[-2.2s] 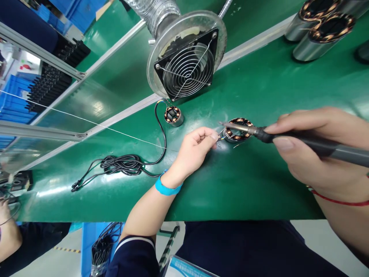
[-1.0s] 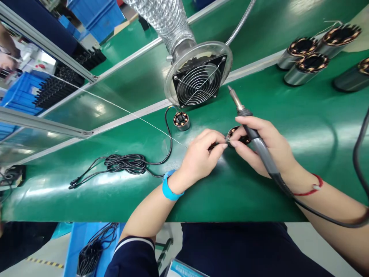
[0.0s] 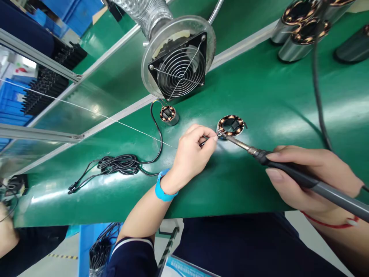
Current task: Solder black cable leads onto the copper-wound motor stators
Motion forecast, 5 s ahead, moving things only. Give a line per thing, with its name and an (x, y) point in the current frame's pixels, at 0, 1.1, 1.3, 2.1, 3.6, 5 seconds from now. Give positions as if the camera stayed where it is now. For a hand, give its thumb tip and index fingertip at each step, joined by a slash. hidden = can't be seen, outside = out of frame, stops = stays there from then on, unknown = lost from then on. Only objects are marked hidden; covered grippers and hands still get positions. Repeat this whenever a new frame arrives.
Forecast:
soldering iron: (297, 175) (262, 137) (261, 136) (254, 137) (298, 165) (261, 126)
thin solder wire: (110, 119) (108, 119) (105, 123) (105, 120) (109, 127) (105, 126)
right hand: (261, 164)/(261, 161) (237, 135)/(228, 112) (234, 136)/(229, 111) (231, 137)/(224, 115) (269, 157)/(266, 154) (232, 131)/(230, 102)

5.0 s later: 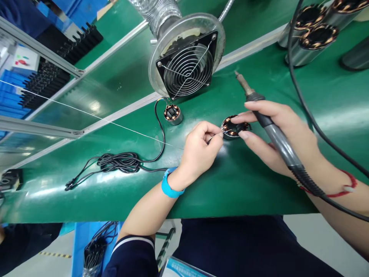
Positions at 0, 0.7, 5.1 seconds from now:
soldering iron: (270, 129) (248, 132) hidden
copper-wound motor stator: (235, 128) (231, 136) hidden
coiled black power cable: (119, 162) (118, 163) (67, 73)
thin solder wire: (110, 122) (88, 118) (91, 126)
left hand: (220, 135)/(220, 137) (221, 136)/(210, 139) unknown
right hand: (239, 132)/(239, 103) (229, 139)/(222, 116) unknown

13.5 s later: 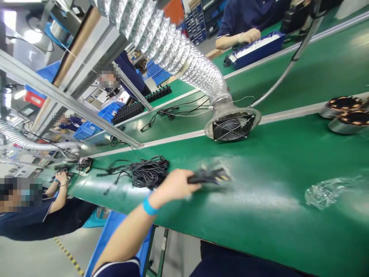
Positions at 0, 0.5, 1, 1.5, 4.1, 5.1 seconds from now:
bundle of black cables: (151, 172) (165, 180) stops
clear plastic wrap: (326, 192) (292, 99) (234, 163) (233, 154) (148, 130) (148, 130)
single black power cable: hidden hidden hidden hidden (169, 159) (162, 157)
left hand: (193, 182)/(187, 185) (255, 215)/(246, 182) (226, 148)/(223, 154) (225, 168)/(225, 160) unknown

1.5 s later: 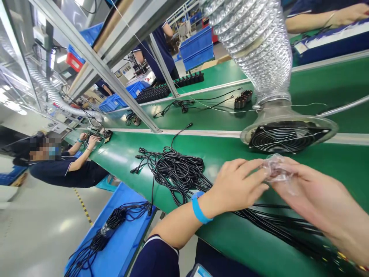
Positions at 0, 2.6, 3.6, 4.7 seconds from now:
clear plastic wrap: (280, 171) (177, 118) stops
single black power cable: hidden (190, 153) (180, 151) (193, 153)
right hand: (269, 162)/(271, 164) (244, 183)/(240, 185) (273, 187)/(259, 178) unknown

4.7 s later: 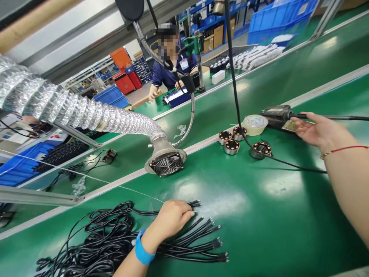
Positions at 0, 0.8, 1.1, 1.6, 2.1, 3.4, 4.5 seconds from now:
soldering iron: (295, 116) (270, 150) (261, 163) (198, 200) (200, 198) (300, 148) (332, 138)
dark copper-wound motor stator: (261, 151) (257, 158) (256, 161) (197, 194) (199, 194) hidden hidden
thin solder wire: (118, 185) (118, 185) (118, 185) (109, 197) (103, 204) (126, 190) (126, 190)
left hand: (191, 210)/(190, 217) (180, 209)/(181, 204) (180, 211)/(182, 210) (167, 186)/(166, 192) (175, 194)/(172, 196) (200, 184)/(204, 181) (233, 149)/(235, 151)

